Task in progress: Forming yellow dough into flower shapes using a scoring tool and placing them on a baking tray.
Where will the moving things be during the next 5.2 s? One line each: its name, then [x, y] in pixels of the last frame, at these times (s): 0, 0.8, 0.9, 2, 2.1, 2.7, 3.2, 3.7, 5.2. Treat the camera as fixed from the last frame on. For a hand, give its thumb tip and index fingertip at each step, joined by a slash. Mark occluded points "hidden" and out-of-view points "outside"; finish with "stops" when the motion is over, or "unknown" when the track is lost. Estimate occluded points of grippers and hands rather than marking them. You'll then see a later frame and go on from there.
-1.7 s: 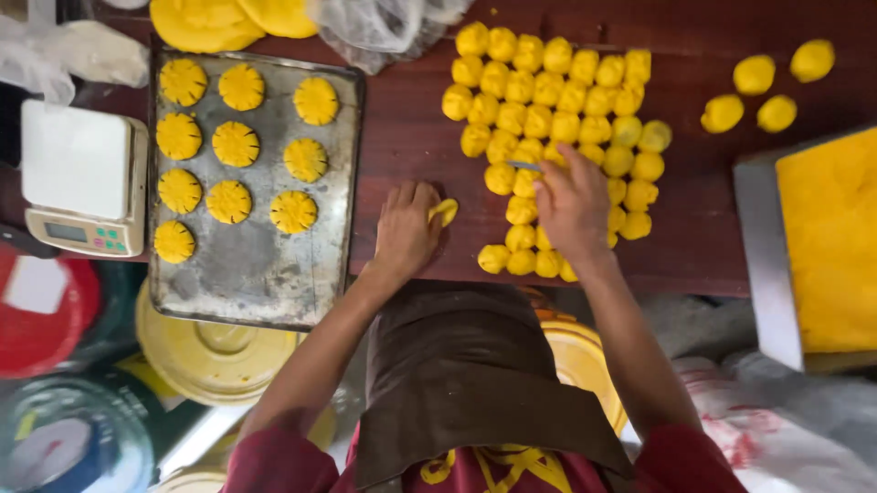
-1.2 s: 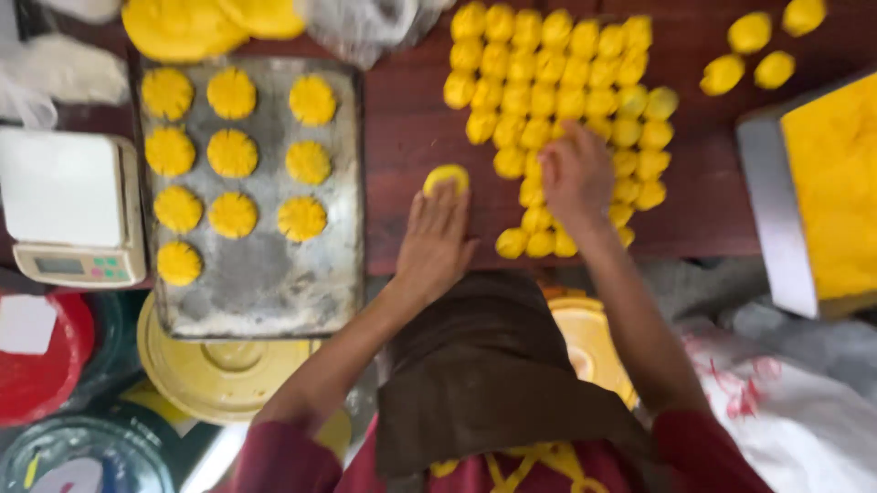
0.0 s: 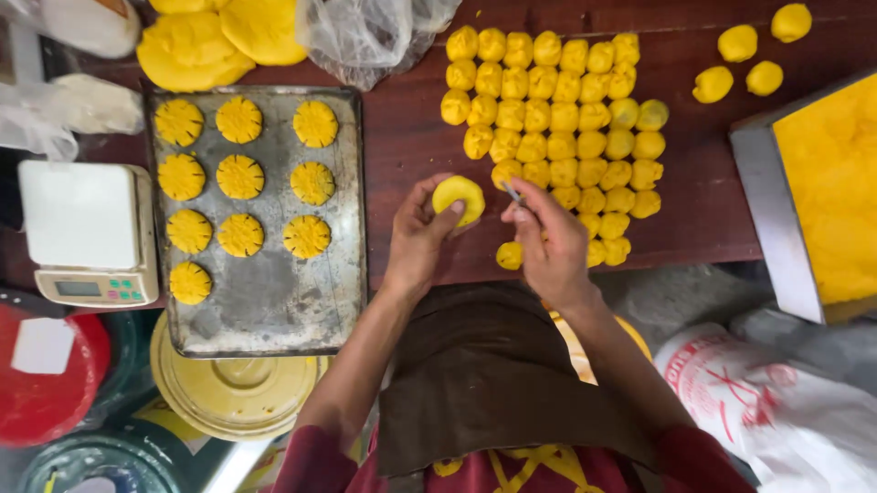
yellow dough piece: [458, 200] [463, 213] [466, 208] [448, 225] [443, 227] [459, 225] [455, 213] [463, 228] [455, 234]
thin metal scoring blade: [514, 193] [491, 214] [492, 212] [496, 216] [490, 219] [516, 219] [522, 211] hidden hidden
left hand: [460, 206]/[456, 181] [475, 215]/[470, 183] [479, 213]/[474, 178] [446, 225]/[457, 202] [451, 227]/[459, 201] [470, 231]/[478, 206] [458, 216]/[469, 193] [471, 228]/[484, 181] [460, 228]/[468, 196]
right hand: [519, 210]/[515, 189] [508, 211]/[510, 206] [512, 209]/[512, 205] [510, 223]/[506, 219] [502, 224]/[496, 221] [522, 224]/[520, 221] [533, 214]/[530, 212] stops

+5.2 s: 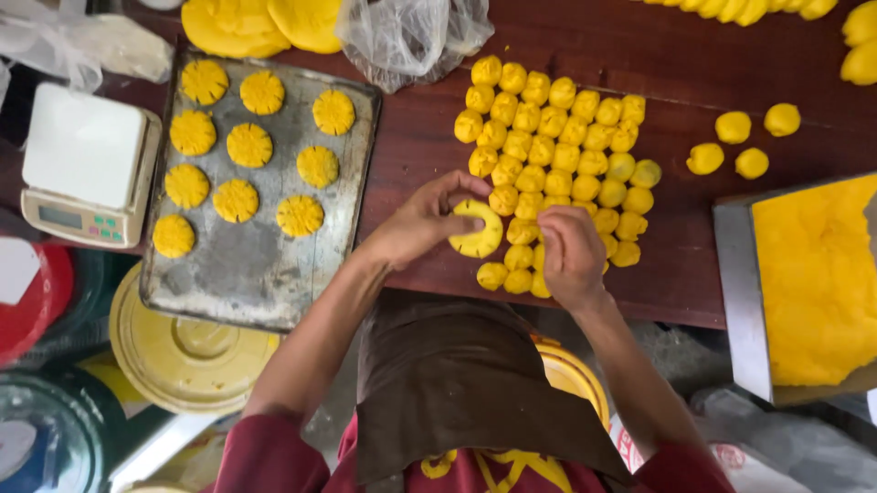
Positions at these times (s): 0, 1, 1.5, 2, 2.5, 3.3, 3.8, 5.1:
yellow dough piece: [474, 227] [485, 237] [562, 267] [685, 245] [664, 244] [696, 221] [691, 207] [285, 296]
left hand: [480, 222]/[491, 193] [491, 236]/[504, 209] [588, 286]/[604, 245] [635, 264]/[649, 232] [570, 239]/[574, 207] [537, 224]/[535, 190] [540, 218]/[538, 190] [248, 333]/[236, 314]
right hand: [546, 221]/[543, 217] [558, 213]/[566, 195] [598, 280]/[600, 260] [705, 278]/[722, 253] [671, 271]/[684, 243] [712, 241]/[714, 227] [734, 217]/[722, 205] [290, 295]/[285, 283]

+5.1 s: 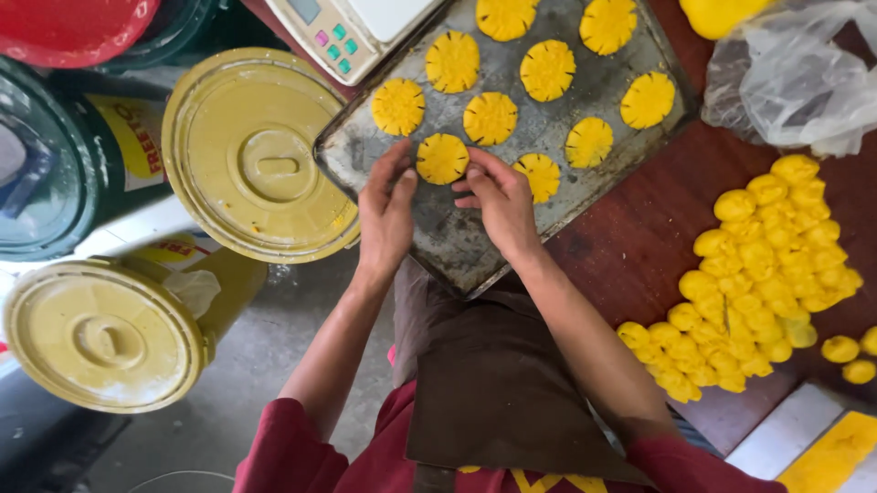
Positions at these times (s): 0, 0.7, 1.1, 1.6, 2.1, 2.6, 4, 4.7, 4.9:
yellow dough piece: [441, 159] [450, 128] stops
yellow dough piece: [632, 336] [632, 336] [645, 306] [619, 243] [623, 231] [621, 232] [656, 252] [645, 250] [646, 259]
left hand: [412, 175]/[409, 144] [563, 208]/[574, 162] [659, 328]/[692, 322] [610, 251]/[641, 232] [621, 231]/[647, 215] [628, 230]/[632, 223] [643, 292]/[681, 277] [649, 267]/[678, 238] [654, 268]/[669, 252]
right hand: [474, 170]/[465, 151] [662, 316]/[667, 299] [768, 379]/[766, 366] [627, 267]/[657, 245] [624, 253]/[640, 237] [634, 243]/[641, 242] [733, 322]/[754, 317] [728, 314]/[737, 313] [739, 330]/[747, 329]

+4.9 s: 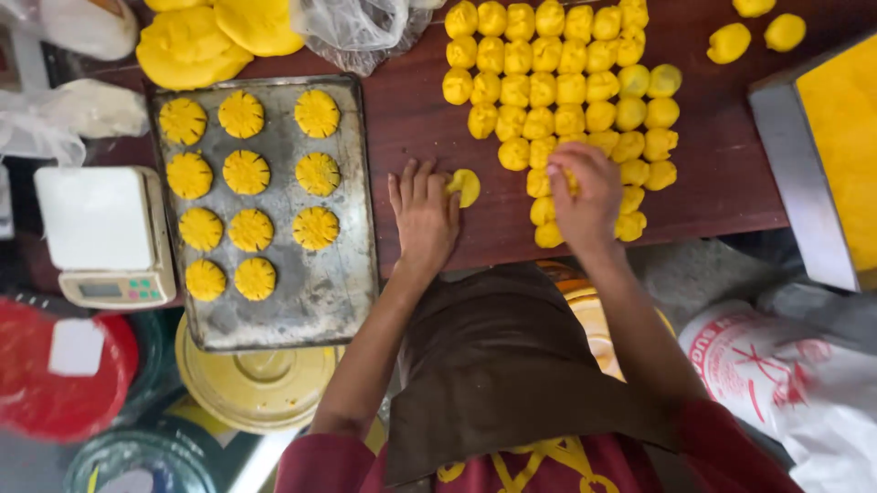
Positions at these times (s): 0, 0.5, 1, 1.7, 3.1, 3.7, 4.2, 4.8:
yellow dough piece: [463, 188] [473, 205] [428, 201] [434, 204] [418, 214] [418, 211] [419, 231] [422, 226]
thin metal scoring blade: [523, 170] [504, 187] [456, 212] [453, 209] [458, 208] [478, 209] [465, 214] [452, 215]
left hand: [459, 196]/[447, 178] [459, 199]/[464, 177] [426, 198]/[427, 174] [436, 200]/[425, 169] [422, 210]/[424, 183] [418, 210]/[422, 185] [426, 229]/[420, 189] [428, 224]/[429, 184]
right hand: [555, 166]/[557, 159] [519, 199]/[523, 187] [458, 218]/[456, 212] [473, 209]/[460, 209] [478, 204]/[468, 204] [486, 207]/[477, 206] [484, 208]/[475, 209] [471, 212]/[462, 210]

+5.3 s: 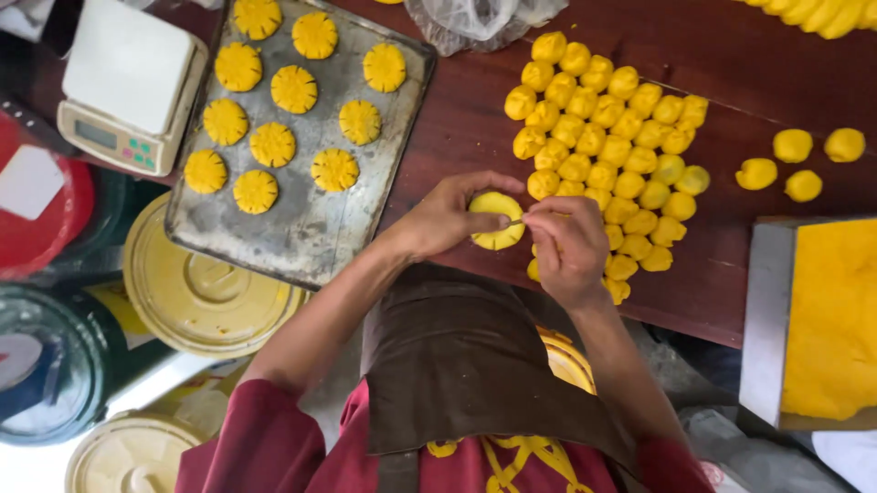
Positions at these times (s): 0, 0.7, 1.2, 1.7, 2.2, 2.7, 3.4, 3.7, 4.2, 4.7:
yellow dough piece: [496, 220] [492, 226] [482, 216] [493, 228] [484, 221] [510, 239] [667, 357] [866, 363] [718, 301] [710, 286]
thin metal scoring blade: [517, 222] [513, 227] [524, 224] [514, 224] [504, 223] [594, 221] [546, 221] stops
left hand: [506, 222]/[521, 193] [500, 227]/[514, 181] [486, 218]/[504, 194] [494, 220]/[504, 183] [495, 222]/[508, 182] [510, 243]/[522, 221] [611, 325]/[623, 285] [626, 328]/[642, 291] [614, 312]/[622, 276] [625, 322]/[631, 289]
right hand: [538, 218]/[535, 217] [534, 224]/[530, 223] [543, 224]/[539, 222] [559, 224]/[558, 221] [525, 222]/[522, 220] [602, 247]/[612, 232] [674, 359]/[683, 340] [845, 373]/[875, 359] [681, 324]/[708, 292] [670, 305]/[708, 280]

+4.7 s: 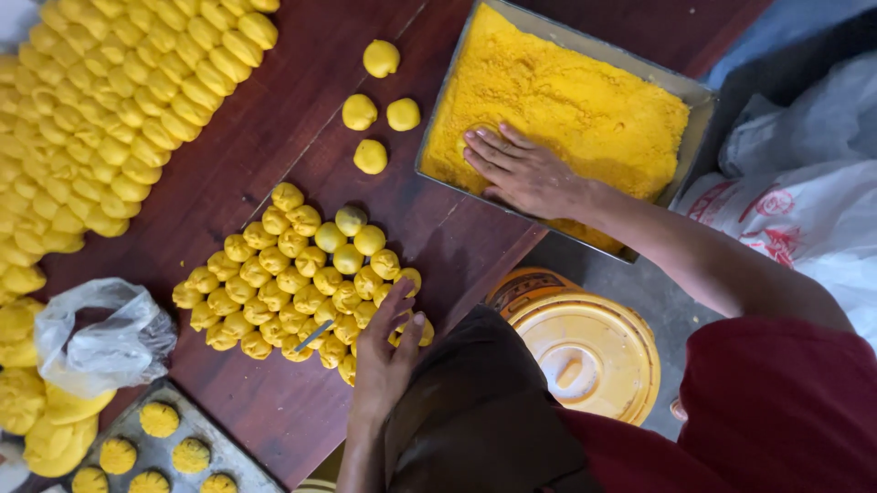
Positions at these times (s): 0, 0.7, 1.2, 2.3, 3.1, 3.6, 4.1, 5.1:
yellow dough piece: [480, 145] [479, 141] [394, 203] [481, 103] [439, 175] [324, 330] [296, 462] [303, 471]
left hand: [420, 318]/[405, 281] [375, 314]/[358, 277] [326, 350]/[312, 318] [281, 345]/[276, 319] [412, 221]/[401, 191] [325, 332]/[320, 320] [299, 477]/[284, 472] [281, 487]/[270, 490]
right hand: [486, 196]/[467, 151] [534, 101]/[482, 111] [433, 170]/[394, 179] [479, 114]/[467, 91] [480, 154]/[446, 148] [324, 328]/[311, 313] [305, 446]/[297, 437] [322, 446]/[306, 436]

